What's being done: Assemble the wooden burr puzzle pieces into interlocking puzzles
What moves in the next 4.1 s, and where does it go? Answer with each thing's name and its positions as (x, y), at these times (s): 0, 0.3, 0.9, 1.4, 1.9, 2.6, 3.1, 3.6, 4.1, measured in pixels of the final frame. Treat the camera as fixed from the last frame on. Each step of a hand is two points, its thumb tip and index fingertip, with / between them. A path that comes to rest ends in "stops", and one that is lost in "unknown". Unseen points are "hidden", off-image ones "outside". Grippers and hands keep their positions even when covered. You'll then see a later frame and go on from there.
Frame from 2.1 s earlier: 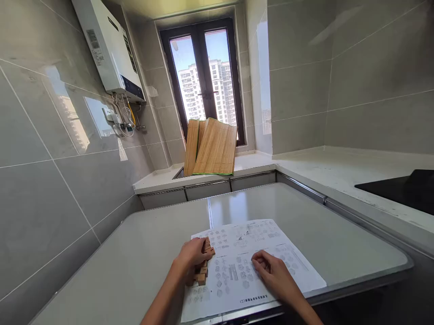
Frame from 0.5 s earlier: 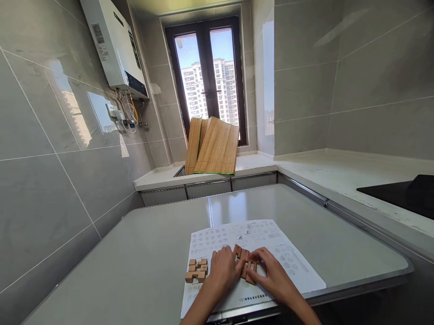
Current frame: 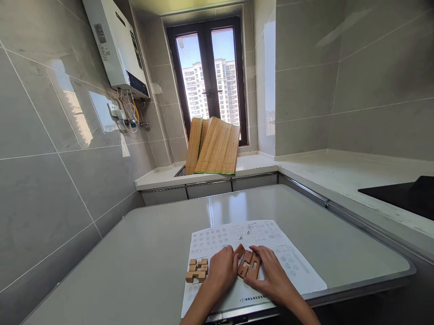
dark notched wooden slat: (239, 251) (233, 245) (232, 263) (226, 262) (227, 263) (231, 258) (238, 252) (237, 252) (234, 255)
dark slotted wooden slat: (254, 266) (255, 266) (257, 263) (258, 258) (254, 260) (257, 264) (256, 263) (256, 263) (259, 255)
left hand: (236, 254)/(235, 261) (232, 248)/(234, 256) (231, 267)/(234, 274) (222, 263)/(229, 274) (224, 265)/(226, 277) (231, 262)/(232, 262) (236, 255)/(234, 259) (237, 255)/(231, 251) (249, 270)/(244, 258)
right hand: (250, 277)/(250, 250) (251, 275)/(251, 248) (252, 270)/(256, 244) (254, 265)/(259, 244) (252, 270)/(254, 246) (251, 269)/(255, 248) (253, 270)/(254, 248) (251, 270)/(254, 248) (255, 262)/(259, 244)

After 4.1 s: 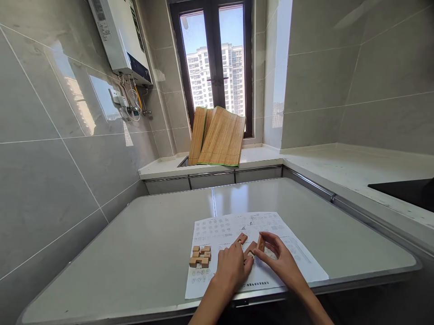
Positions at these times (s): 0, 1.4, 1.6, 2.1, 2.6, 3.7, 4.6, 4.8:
left hand: (250, 257)/(245, 246) (248, 249)/(245, 266) (247, 249)/(245, 267) (247, 249)/(244, 267) (247, 249)/(243, 267) (247, 252)/(242, 268) (252, 255)/(256, 268) (254, 255)/(256, 267)
right hand: (257, 250)/(261, 234) (274, 243)/(264, 232) (274, 245)/(263, 232) (274, 247)/(264, 232) (276, 248)/(263, 233) (275, 253)/(262, 235) (273, 263)/(260, 236) (265, 262)/(255, 236)

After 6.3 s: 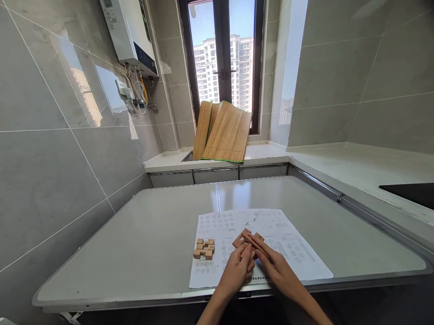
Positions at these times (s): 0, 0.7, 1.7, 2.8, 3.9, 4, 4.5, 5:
dark notched wooden slat: (241, 238) (241, 238) (252, 226) (232, 236) (232, 238) (230, 239) (238, 233) (250, 225)
dark notched wooden slat: (254, 243) (243, 238) (230, 238) (227, 237) (231, 239) (235, 243) (239, 235) (250, 225)
dark slotted wooden slat: (254, 243) (243, 237) (229, 235) (224, 235) (228, 237) (234, 239) (239, 233) (250, 225)
left hand: (253, 245)/(257, 254) (243, 241)/(249, 245) (227, 236)/(235, 242) (225, 236)/(230, 247) (230, 239)/(238, 251) (232, 240)/(241, 251) (238, 246)/(243, 254) (238, 243)/(241, 253)
right hand: (256, 252)/(248, 233) (252, 247)/(245, 231) (255, 232)/(260, 213) (243, 238)/(241, 232) (242, 239)/(240, 234) (242, 240)/(240, 236) (248, 238)/(247, 237) (259, 229)/(258, 228)

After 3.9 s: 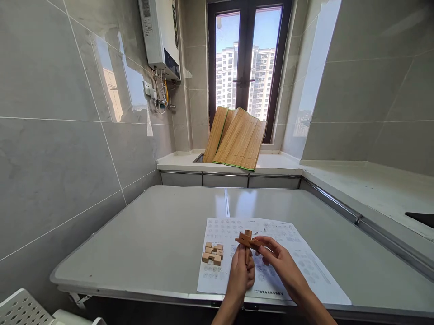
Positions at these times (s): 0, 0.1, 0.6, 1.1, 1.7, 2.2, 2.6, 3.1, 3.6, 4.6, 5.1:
dark notched wooden slat: (249, 242) (247, 243) (256, 239) (265, 232) (286, 223) (288, 219) stops
dark notched wooden slat: (248, 244) (251, 248) (256, 240) (265, 232) (286, 223) (288, 219) stops
dark slotted wooden slat: (244, 241) (250, 244) (256, 239) (265, 232) (286, 223) (288, 219) stops
light notched wooden block: (214, 246) (214, 246) (214, 246) (214, 246) (214, 246) (214, 246) (214, 246) (214, 246) (218, 249) (214, 246) (241, 249)
light notched wooden block: (214, 252) (214, 252) (214, 252) (214, 252) (214, 252) (214, 252) (214, 252) (214, 252) (217, 254) (220, 250) (251, 252)
light notched wooden block: (212, 259) (212, 259) (212, 259) (212, 259) (212, 259) (212, 259) (212, 259) (212, 259) (215, 260) (215, 259) (246, 263)
left hand: (245, 243)/(250, 257) (246, 245)/(253, 257) (254, 251)/(257, 260) (254, 248)/(254, 259) (262, 255)/(258, 263) (264, 255)/(260, 264) (263, 255)/(261, 264) (264, 254)/(261, 265) (228, 252)/(226, 248) (219, 259)/(215, 241) (254, 268)/(242, 245)
right hand: (258, 245)/(255, 240) (257, 246)/(254, 242) (263, 245)/(260, 244) (273, 238)/(271, 237) (291, 222)/(295, 225) (273, 256)/(272, 253) (270, 259)/(268, 260) stops

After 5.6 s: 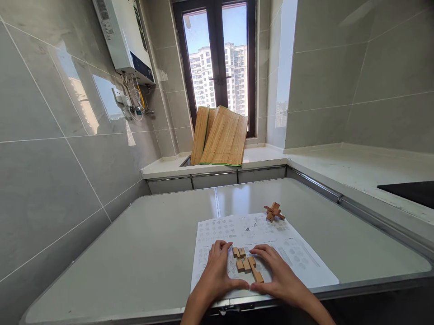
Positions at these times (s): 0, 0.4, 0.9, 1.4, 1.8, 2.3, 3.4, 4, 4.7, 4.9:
light notched wooden block: (237, 259) (232, 257) (233, 261) (233, 259) (227, 258) (221, 259) stops
light notched wooden block: (244, 260) (244, 260) (244, 260) (244, 260) (244, 260) (243, 262) (233, 272) (227, 255) stops
light notched wooden block: (256, 270) (260, 257) (250, 264) (248, 266) (252, 259) (257, 253) (249, 251) (258, 246) (238, 248) (236, 249)
left hand: (250, 289)/(235, 244) (234, 271)/(234, 245) (238, 275)/(236, 245) (241, 279)/(240, 251) (236, 272)/(231, 247) (254, 279)/(246, 249) (259, 288)/(240, 241) (230, 249)/(238, 260) (238, 254)/(244, 246) (239, 253)/(247, 247)
right hand: (254, 287)/(250, 254) (256, 269)/(255, 243) (254, 267)/(249, 261) (256, 275)/(246, 267) (263, 267)/(258, 264) (265, 260)/(262, 252) (250, 268)/(245, 262) (258, 264)/(258, 247) (241, 269)/(236, 239) (239, 269)/(234, 241)

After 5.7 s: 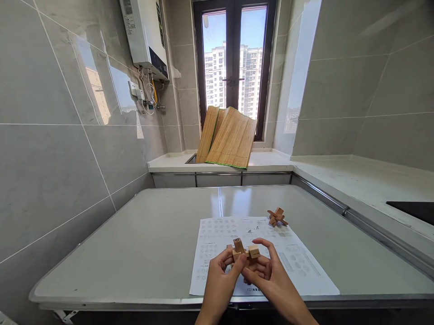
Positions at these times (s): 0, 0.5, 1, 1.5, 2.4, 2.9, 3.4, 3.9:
light notched wooden block: (230, 250) (230, 250) (239, 256) (257, 238) (240, 256) (246, 259) (247, 260) (244, 270)
light notched wooden block: (245, 255) (226, 246) (229, 248) (236, 260) (234, 259) (234, 257) (232, 260) (241, 266)
light notched wooden block: (240, 249) (221, 244) (223, 246) (231, 254) (237, 266) (239, 269) (240, 267) (248, 275)
left hand: (247, 255)/(250, 249) (225, 244)/(229, 244) (229, 248)/(232, 246) (232, 250)/(241, 260) (227, 245)/(235, 257) (231, 247)/(243, 258) (256, 280)/(249, 255) (250, 289)/(249, 253)
right hand: (244, 264)/(252, 243) (248, 262)/(246, 256) (238, 258)/(238, 256) (261, 242)/(252, 229) (247, 267)/(244, 260) (249, 271)/(247, 268) (250, 273)/(249, 271) (259, 261)/(248, 261)

